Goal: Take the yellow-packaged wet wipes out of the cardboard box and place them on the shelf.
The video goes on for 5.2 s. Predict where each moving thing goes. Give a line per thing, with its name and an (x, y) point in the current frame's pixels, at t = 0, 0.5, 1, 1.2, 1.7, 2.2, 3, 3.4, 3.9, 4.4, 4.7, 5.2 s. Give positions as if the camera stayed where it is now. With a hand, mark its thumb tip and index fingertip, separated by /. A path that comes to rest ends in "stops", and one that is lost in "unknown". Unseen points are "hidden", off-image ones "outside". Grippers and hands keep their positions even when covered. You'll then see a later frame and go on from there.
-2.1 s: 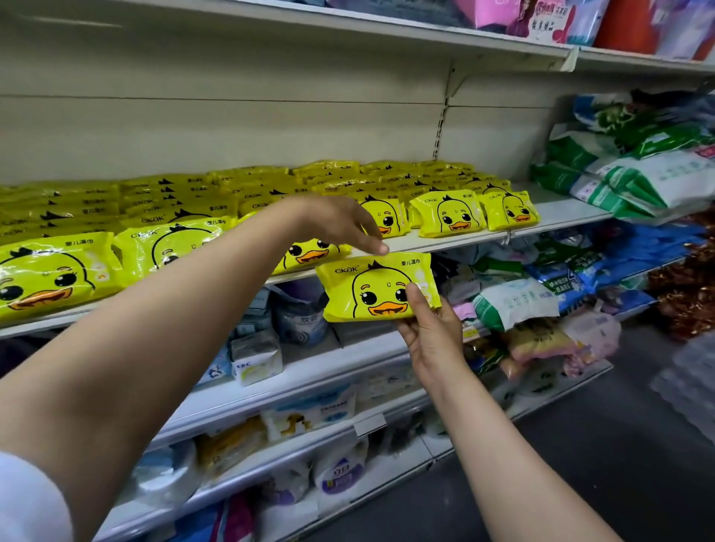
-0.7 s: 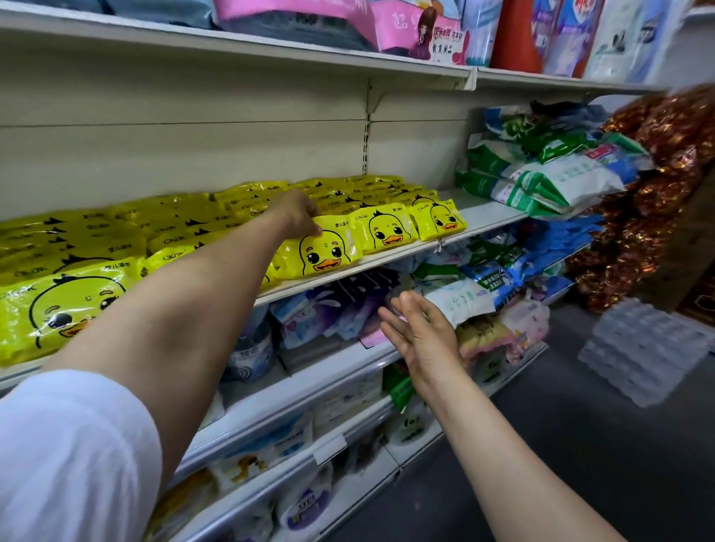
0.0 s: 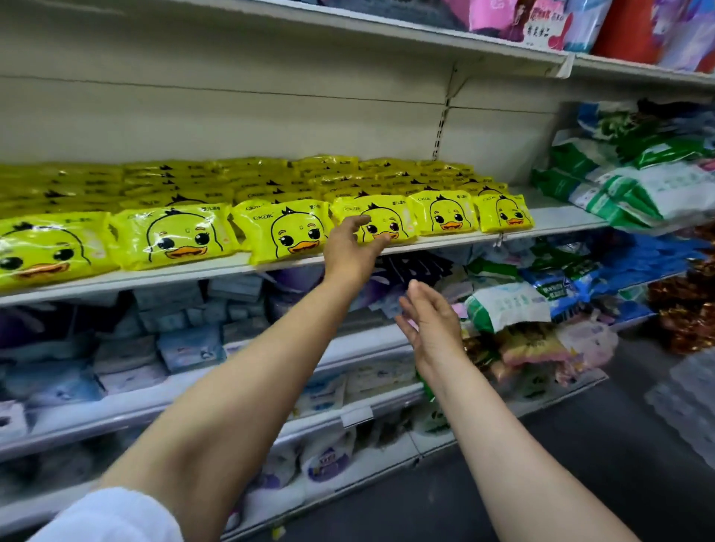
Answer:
left hand: (388, 235)/(370, 222) (205, 349)/(197, 351) outside outside outside outside outside outside outside outside outside outside
right hand: (410, 286)/(411, 286) (271, 348)/(269, 349) outside outside outside outside outside outside outside outside outside outside

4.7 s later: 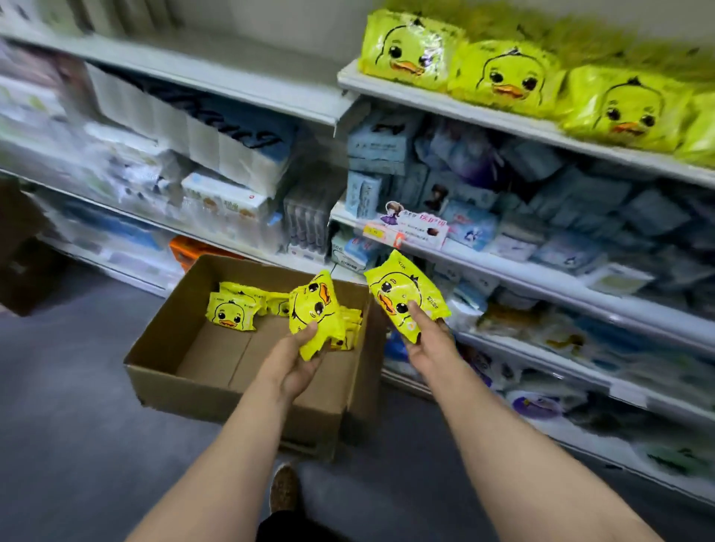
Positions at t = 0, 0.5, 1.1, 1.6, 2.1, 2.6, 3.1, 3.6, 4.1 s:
yellow duck wet wipes pack: (315, 312) (444, 233) (537, 105) (521, 73) (529, 76) stops
yellow duck wet wipes pack: (406, 294) (579, 285) (605, 246) (569, 208) (548, 200) (455, 197) (393, 107) (412, 49) (421, 54)
left hand: (321, 330)/(318, 314) (440, 232)/(457, 232) (570, 116)/(535, 72) (537, 68)/(538, 37) (540, 73)/(531, 29) (495, 157)/(479, 150) (413, 80)/(415, 73) (430, 14)/(433, 9) (426, 28)/(423, 0)
right hand: (405, 305)/(413, 300) (572, 309)/(588, 301) (627, 267)/(626, 264) (584, 231)/(598, 234) (566, 219)/(571, 222) (484, 207)/(486, 209) (429, 160)/(427, 165) (427, 157)/(426, 161) (419, 137)/(418, 140)

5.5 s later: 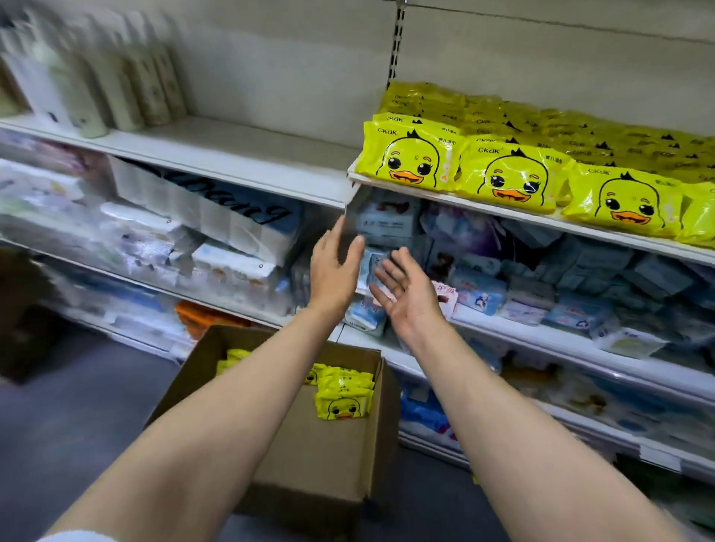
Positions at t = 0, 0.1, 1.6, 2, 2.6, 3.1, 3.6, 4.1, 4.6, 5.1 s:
yellow duck wet wipes pack: (343, 405) (343, 405) (310, 408) (284, 399) (305, 404) (363, 404) outside outside outside outside
yellow duck wet wipes pack: (227, 367) (227, 367) (227, 367) (231, 371) (251, 392) (285, 399) (586, 464) outside outside outside
left hand: (360, 239)/(344, 218) (340, 269)/(318, 253) (291, 401)/(292, 400) (237, 378)/(218, 382) (256, 401)/(240, 410) (291, 394)/(287, 406) (567, 434)/(545, 425) outside outside outside
right hand: (397, 250)/(386, 253) (378, 275)/(373, 275) (319, 399)/(343, 412) (284, 401)/(292, 403) (303, 409)/(311, 406) (359, 412)/(368, 408) outside outside outside outside

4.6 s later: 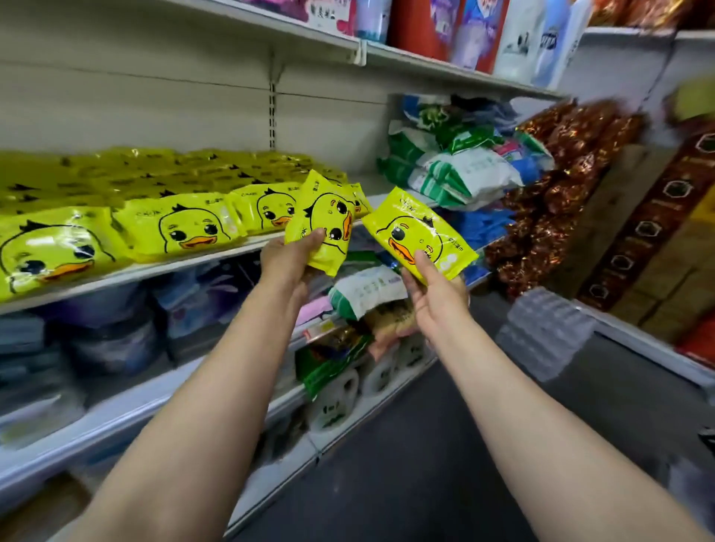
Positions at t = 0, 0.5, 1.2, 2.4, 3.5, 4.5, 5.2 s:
yellow duck wet wipes pack: (418, 236) (408, 178) (413, 152) (385, 155) (381, 158) (346, 169) (344, 169)
yellow duck wet wipes pack: (323, 220) (350, 160) (367, 142) (335, 166) (339, 165) (361, 147) (361, 147)
left hand: (326, 236)/(318, 231) (347, 161)/(341, 163) (376, 145)/(347, 146) (333, 166)/(320, 152) (337, 156)/(325, 138) (343, 167)/(333, 153) (340, 168)/(326, 152)
right hand: (414, 254)/(425, 251) (404, 191)/(411, 186) (408, 166)/(413, 157) (384, 166)/(387, 160) (382, 168)/(381, 163) (375, 172)/(374, 163) (375, 173)/(376, 164)

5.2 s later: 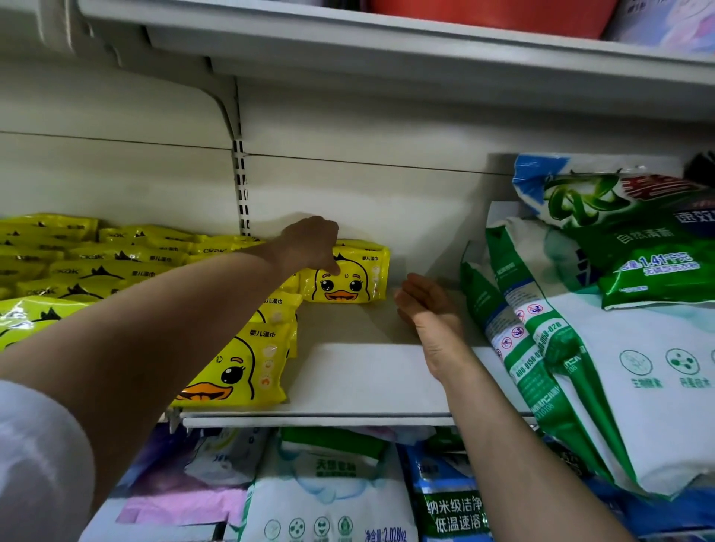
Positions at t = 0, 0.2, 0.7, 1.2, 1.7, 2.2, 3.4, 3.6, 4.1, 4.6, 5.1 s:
yellow duck wet wipes pack: (344, 275) (346, 274) (355, 264) stops
left hand: (341, 273)/(328, 243) (342, 273)/(327, 243) (343, 242)/(312, 218) (31, 241)/(29, 234) unknown
right hand: (393, 296)/(405, 278) (393, 296)/(406, 279) (401, 292)/(410, 270) (151, 243)/(172, 224) unknown

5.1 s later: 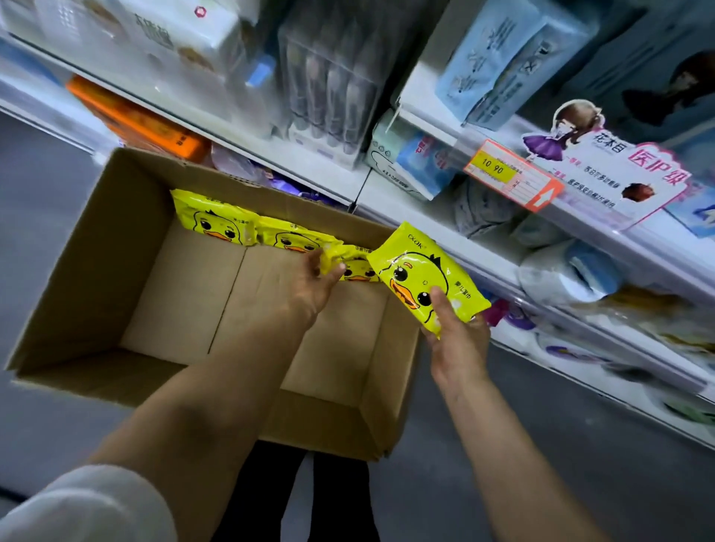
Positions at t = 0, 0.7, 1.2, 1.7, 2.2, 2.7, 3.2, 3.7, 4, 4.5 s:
yellow duck wet wipes pack: (428, 279) (439, 291) (560, 336) outside hidden hidden hidden hidden hidden outside
yellow duck wet wipes pack: (350, 264) (336, 303) (384, 339) outside hidden hidden outside hidden hidden outside
left hand: (347, 267)/(326, 255) (318, 304)/(316, 310) (323, 312)/(325, 309) outside unknown
right hand: (428, 292)/(441, 282) (442, 304)/(454, 293) (568, 365)/(587, 356) outside unknown

